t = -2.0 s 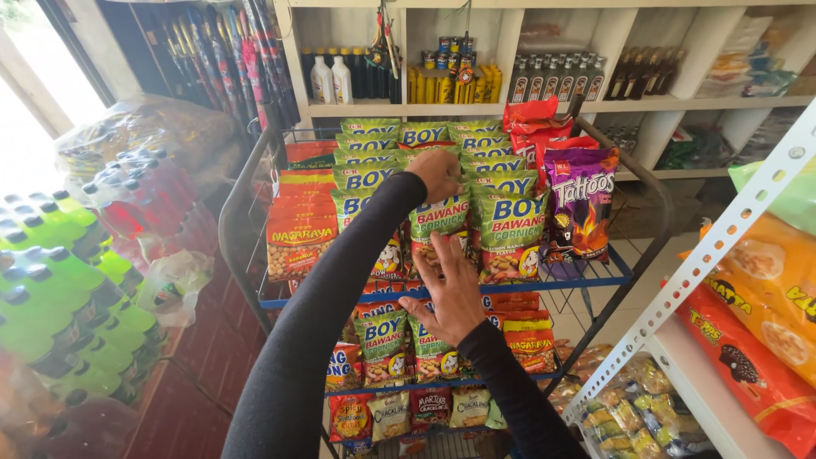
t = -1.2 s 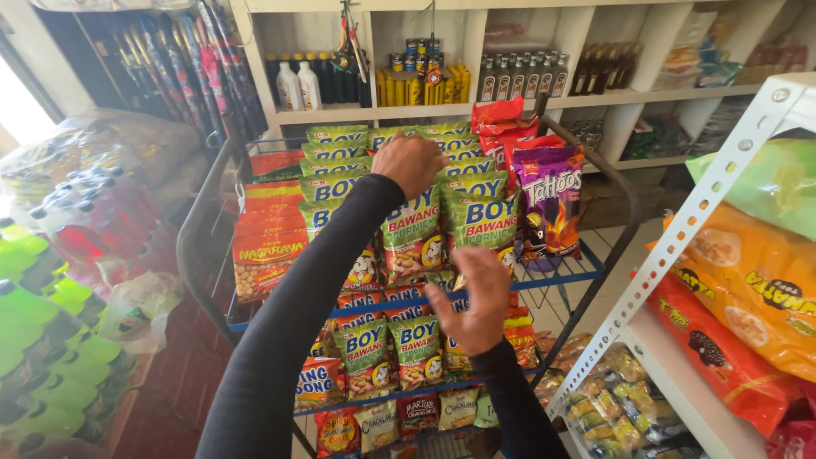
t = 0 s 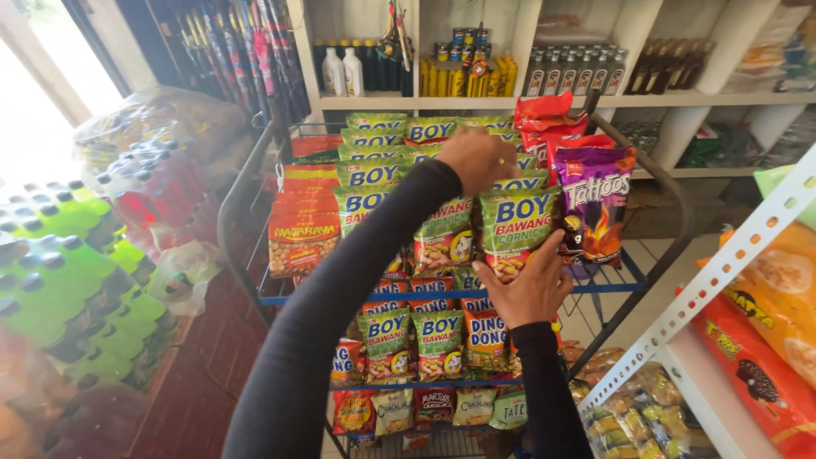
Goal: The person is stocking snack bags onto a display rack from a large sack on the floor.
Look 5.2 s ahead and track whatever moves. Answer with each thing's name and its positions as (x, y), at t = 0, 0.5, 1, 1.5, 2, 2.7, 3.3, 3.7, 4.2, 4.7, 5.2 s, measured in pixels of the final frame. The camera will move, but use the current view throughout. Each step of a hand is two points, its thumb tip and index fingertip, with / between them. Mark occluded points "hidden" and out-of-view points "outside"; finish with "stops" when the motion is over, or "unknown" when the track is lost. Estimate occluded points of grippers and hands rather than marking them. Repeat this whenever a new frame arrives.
green Boy Bawang snack bag: (518, 233) (514, 249) (514, 249) (514, 249) (524, 238) (524, 244) (537, 228) stops
green Boy Bawang snack bag: (444, 229) (444, 229) (444, 229) (444, 229) (444, 229) (458, 238) (471, 237) stops
green Boy Bawang snack bag: (367, 223) (377, 243) (374, 239) (365, 242) (408, 203) stops
red Tattoos snack bag: (543, 108) (543, 108) (543, 108) (543, 108) (543, 108) (543, 108) (543, 108) (543, 108) (559, 126) (544, 132) (539, 145)
left hand: (514, 175)/(507, 167) (383, 194)/(372, 198) (375, 195)/(366, 198) (372, 195)/(370, 189) (442, 203)/(417, 178) (431, 204)/(428, 195) (418, 189)/(415, 183) (528, 166)/(521, 156) (532, 132)/(536, 130) (521, 134)/(522, 137) (509, 139)/(504, 135)
right hand: (477, 267)/(563, 234) (358, 334)/(377, 290) (348, 318)/(373, 273) (369, 320)/(386, 287) (499, 266)/(566, 228) (498, 267)/(566, 232) (566, 244)/(614, 218) (534, 218)/(604, 179) (583, 117)/(579, 111) (565, 138)/(558, 132) (571, 130)/(561, 122)

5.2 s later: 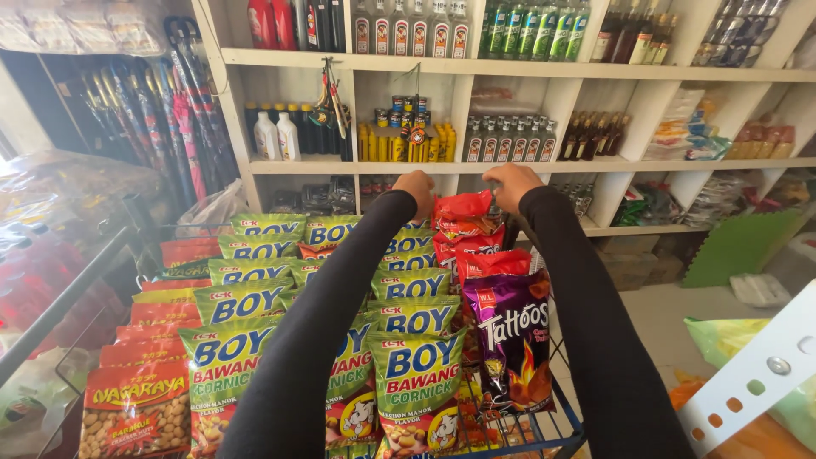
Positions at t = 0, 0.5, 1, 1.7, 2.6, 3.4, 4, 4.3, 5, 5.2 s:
red Tattoos snack bag: (464, 208) (468, 208) (470, 205) (469, 209) (470, 212) (479, 215) (479, 192) stops
left hand: (433, 198)/(429, 192) (440, 200)/(440, 197) (430, 213)/(416, 215) (429, 225)/(422, 233) (431, 199)/(428, 198) (440, 222)/(436, 226) (459, 236)/(462, 232) (468, 221)/(457, 226) (472, 228)/(472, 221) (477, 234)/(476, 224)
right hand: (498, 191)/(487, 181) (495, 189)/(491, 187) (501, 194)/(501, 188) (505, 216)/(500, 210) (505, 204)/(509, 198) (512, 218)/(512, 215) (517, 226)/(514, 223) (521, 222)/(524, 221) (518, 224)/(522, 213) (529, 220)/(547, 192)

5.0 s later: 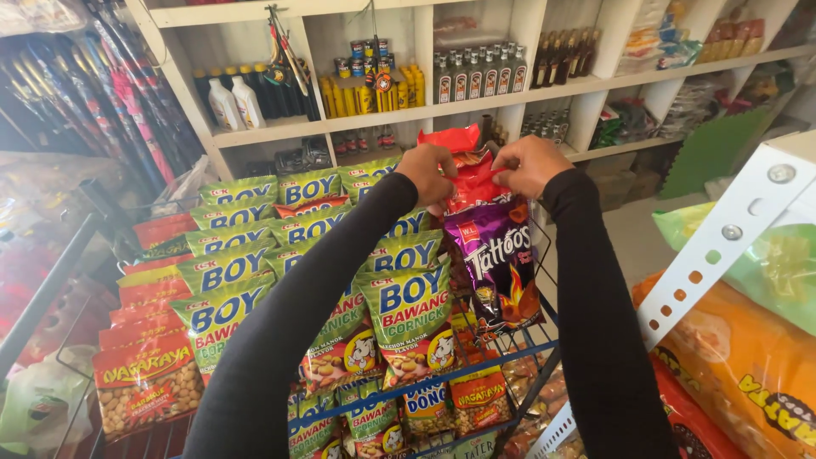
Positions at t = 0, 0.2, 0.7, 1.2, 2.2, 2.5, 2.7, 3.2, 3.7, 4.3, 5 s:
left hand: (451, 189)/(450, 182) (456, 195)/(454, 185) (431, 212)/(421, 177) (417, 392)/(381, 379) outside outside outside outside outside outside outside
right hand: (496, 181)/(499, 169) (506, 176)/(522, 144) (468, 299)/(541, 239) (473, 293)/(565, 257) (477, 357)/(565, 350) (453, 450)/(521, 441) outside outside outside outside outside

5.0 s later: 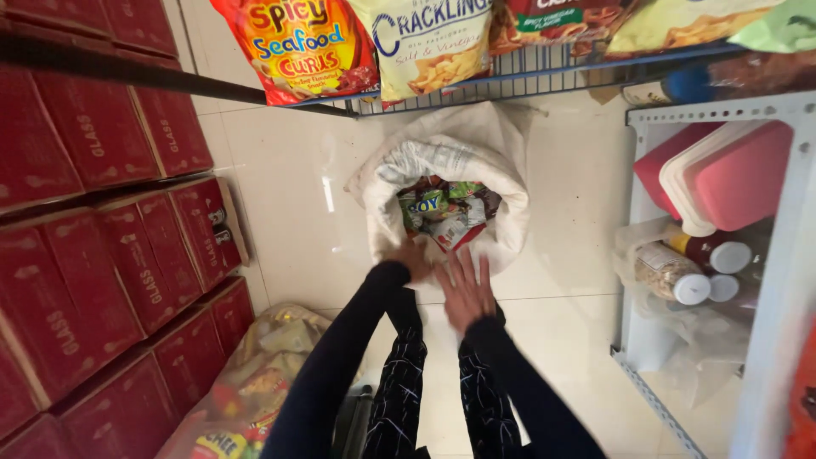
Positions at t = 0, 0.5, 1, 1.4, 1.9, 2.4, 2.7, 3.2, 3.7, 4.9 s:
green Boy Bawang snack bag: hidden hidden hidden hidden hidden hidden (455, 205) (598, 283) hidden hidden
white woven sack: (444, 204) (431, 196) (446, 172) (447, 173) (445, 170) (445, 166) (461, 174) stops
left hand: (422, 268)/(418, 250) (394, 210)/(390, 200) (439, 218)/(449, 188) (423, 142)/(424, 130) (409, 181)/(410, 160) (455, 189)/(444, 161) (441, 212)/(438, 201) (370, 293)/(458, 248) unknown
right hand: (453, 299)/(442, 267) (472, 221)/(487, 188) (531, 135)/(536, 126) (520, 134)/(530, 133) (515, 134)/(526, 131) (516, 150)/(528, 136) (529, 191)/(549, 166) (648, 344)/(623, 277) unknown

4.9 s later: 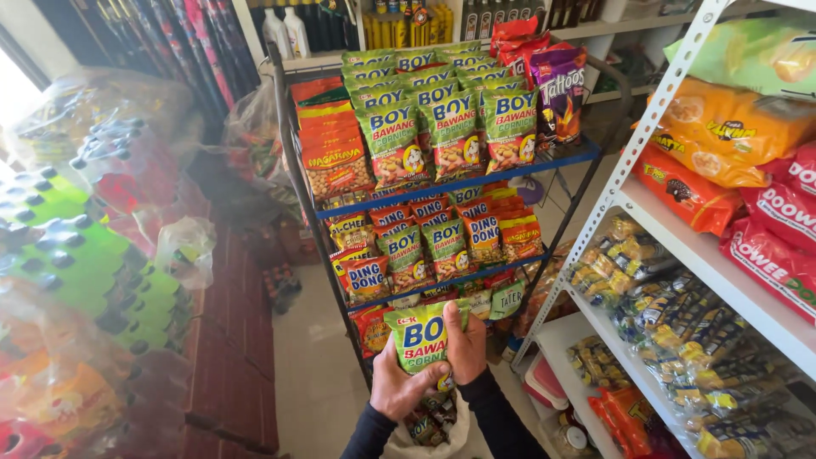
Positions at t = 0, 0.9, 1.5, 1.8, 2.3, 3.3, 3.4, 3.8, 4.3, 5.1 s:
green Boy Bawang snack bag: (427, 347) (415, 193) (440, 184) (436, 188) (438, 189) (433, 193) (433, 193) (434, 192) (439, 186) (439, 184)
left hand: (447, 364)/(425, 330) (431, 202)/(408, 188) (450, 191)/(428, 181) (437, 206)/(417, 198) (436, 208)/(416, 211) (438, 218)/(414, 221) (437, 218)/(413, 222) (434, 213)/(415, 218) (450, 210)/(413, 191) (441, 212)/(409, 194)
right hand: (451, 306)/(441, 326) (479, 242)/(480, 229) (454, 238)/(460, 210) (454, 237)/(460, 211) (452, 238)/(462, 203) (418, 144)/(413, 142) (418, 140)/(414, 137) (419, 139)/(418, 136) (421, 141)/(419, 134) (446, 123)/(439, 114)

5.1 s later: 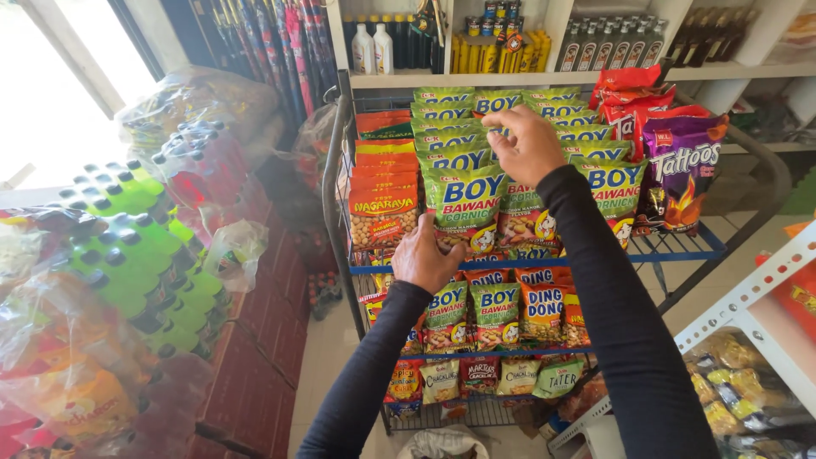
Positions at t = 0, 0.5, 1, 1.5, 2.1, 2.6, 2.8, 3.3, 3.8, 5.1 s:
white woven sack: (442, 446) (442, 446) (442, 446) (442, 446) (442, 446) (442, 446) (442, 446) outside outside outside
left hand: (462, 245)/(430, 214) (463, 243)/(435, 225) (413, 307)/(397, 281) outside/(392, 444) outside outside outside outside outside outside
right hand: (489, 137)/(484, 125) (481, 160)/(482, 153) (571, 274)/(581, 256) outside outside outside outside outside outside outside

